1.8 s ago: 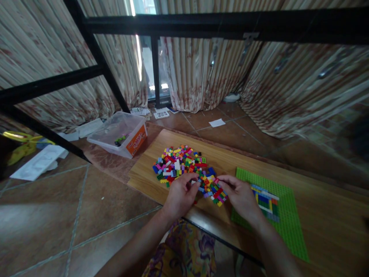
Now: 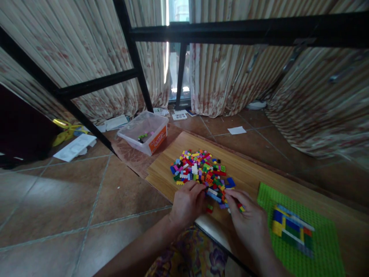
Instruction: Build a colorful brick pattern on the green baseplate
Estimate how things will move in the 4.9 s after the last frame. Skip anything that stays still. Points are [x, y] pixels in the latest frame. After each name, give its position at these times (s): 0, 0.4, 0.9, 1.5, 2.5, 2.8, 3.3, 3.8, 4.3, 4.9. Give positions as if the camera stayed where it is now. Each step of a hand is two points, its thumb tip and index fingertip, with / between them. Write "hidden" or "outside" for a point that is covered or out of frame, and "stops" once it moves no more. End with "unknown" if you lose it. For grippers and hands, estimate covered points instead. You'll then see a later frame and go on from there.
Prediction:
small white brick: hidden hidden hidden hidden [202, 166] [228, 207] [236, 223] [218, 186] hidden hidden
left hand: [202, 192]/[207, 189] [172, 178]/[176, 172] [181, 179]/[186, 176] [195, 169]/[195, 169] [205, 164]/[203, 166] [233, 210]/[231, 200] [236, 228]/[238, 217] [182, 181]/[186, 174] [175, 185]/[180, 175] [178, 190]/[183, 180]
right hand: [228, 197]/[223, 194] [232, 236]/[226, 228] [230, 242]/[224, 235] [229, 239]/[223, 233] [230, 235]/[222, 229] [234, 228]/[227, 219] [237, 224]/[228, 217] [222, 183]/[220, 179] [191, 179]/[188, 176] [200, 194]/[196, 190]

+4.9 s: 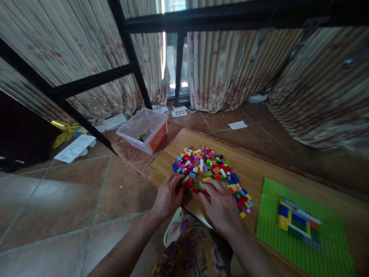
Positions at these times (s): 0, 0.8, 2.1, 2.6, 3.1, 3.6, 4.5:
left hand: [180, 188]/[186, 177] [186, 185]/[192, 177] [211, 198]/[215, 188] [218, 194]/[217, 190] [222, 196]/[218, 197] [209, 189]/[213, 191] [210, 191]/[217, 189]
right hand: [203, 191]/[199, 187] [216, 187]/[211, 185] [215, 191]/[210, 190] [219, 190]/[217, 186] [220, 190]/[220, 185] [218, 190]/[211, 190] [243, 177]/[237, 176]

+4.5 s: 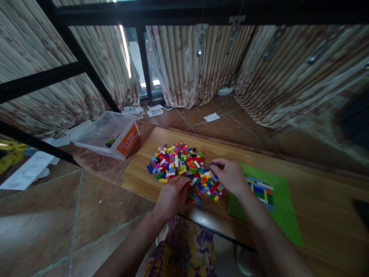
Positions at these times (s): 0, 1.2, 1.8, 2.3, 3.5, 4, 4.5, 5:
wide blue brick: [212, 166] hidden [196, 189] [194, 190] [194, 190] [193, 191] [192, 192] [193, 194]
left hand: [186, 185]/[192, 182] [195, 204]/[199, 197] [192, 195]/[192, 188] [191, 194]/[193, 187] [187, 194]/[193, 187] [187, 194]/[193, 187] [189, 198]/[194, 185] [190, 198]/[193, 194]
right hand: [213, 166]/[209, 165] [198, 160]/[196, 163] [203, 178]/[198, 179] [222, 189]/[215, 184] [198, 198]/[196, 191] [198, 190]/[195, 189] [199, 197]/[193, 191] [199, 198]/[190, 191]

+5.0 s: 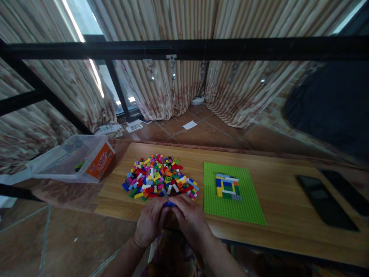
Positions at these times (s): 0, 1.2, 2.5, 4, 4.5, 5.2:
wide blue brick: [170, 204] [220, 179] stops
left hand: [167, 208]/[170, 203] [215, 177]/[216, 171] [217, 176]/[219, 174] [141, 202]/[146, 198] stops
right hand: [174, 206]/[166, 201] [225, 179]/[221, 174] [227, 174]/[225, 173] [184, 208]/[180, 205] [167, 201]/[165, 199] [164, 196]/[161, 196]

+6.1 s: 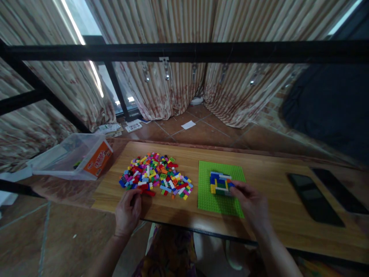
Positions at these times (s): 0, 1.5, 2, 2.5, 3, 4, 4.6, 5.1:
left hand: [139, 195]/[141, 192] [141, 195]/[142, 193] [142, 195]/[143, 193] [141, 195]/[144, 193] [142, 196]/[145, 194] [140, 197]/[144, 194] [152, 202]/[156, 204] [169, 221]/[168, 228]
right hand: [231, 187]/[231, 183] [225, 174]/[223, 175] [224, 176]/[223, 175] [246, 167]/[245, 167] [190, 212]/[186, 209] [165, 195]/[163, 197] [155, 203]/[152, 201] [173, 224]/[171, 223]

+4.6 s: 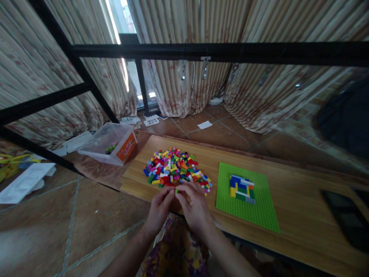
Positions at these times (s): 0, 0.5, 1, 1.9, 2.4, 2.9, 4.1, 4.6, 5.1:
small red brick: hidden hidden hidden hidden hidden hidden [282, 243] [269, 199] [260, 188]
left hand: [175, 192]/[177, 195] [193, 213]/[190, 219] [200, 202]/[198, 205] [190, 192]/[191, 192] [189, 192]/[191, 192] [189, 192]/[190, 192] [256, 270]/[248, 254] [228, 209]/[230, 203] [230, 173]/[236, 167]
right hand: [179, 194]/[175, 191] [195, 216]/[192, 215] [254, 193]/[252, 193] [253, 180]/[250, 185] [251, 182]/[249, 186] [255, 178]/[251, 181] [286, 251]/[273, 230] [272, 202]/[266, 201] [264, 189]/[259, 190]

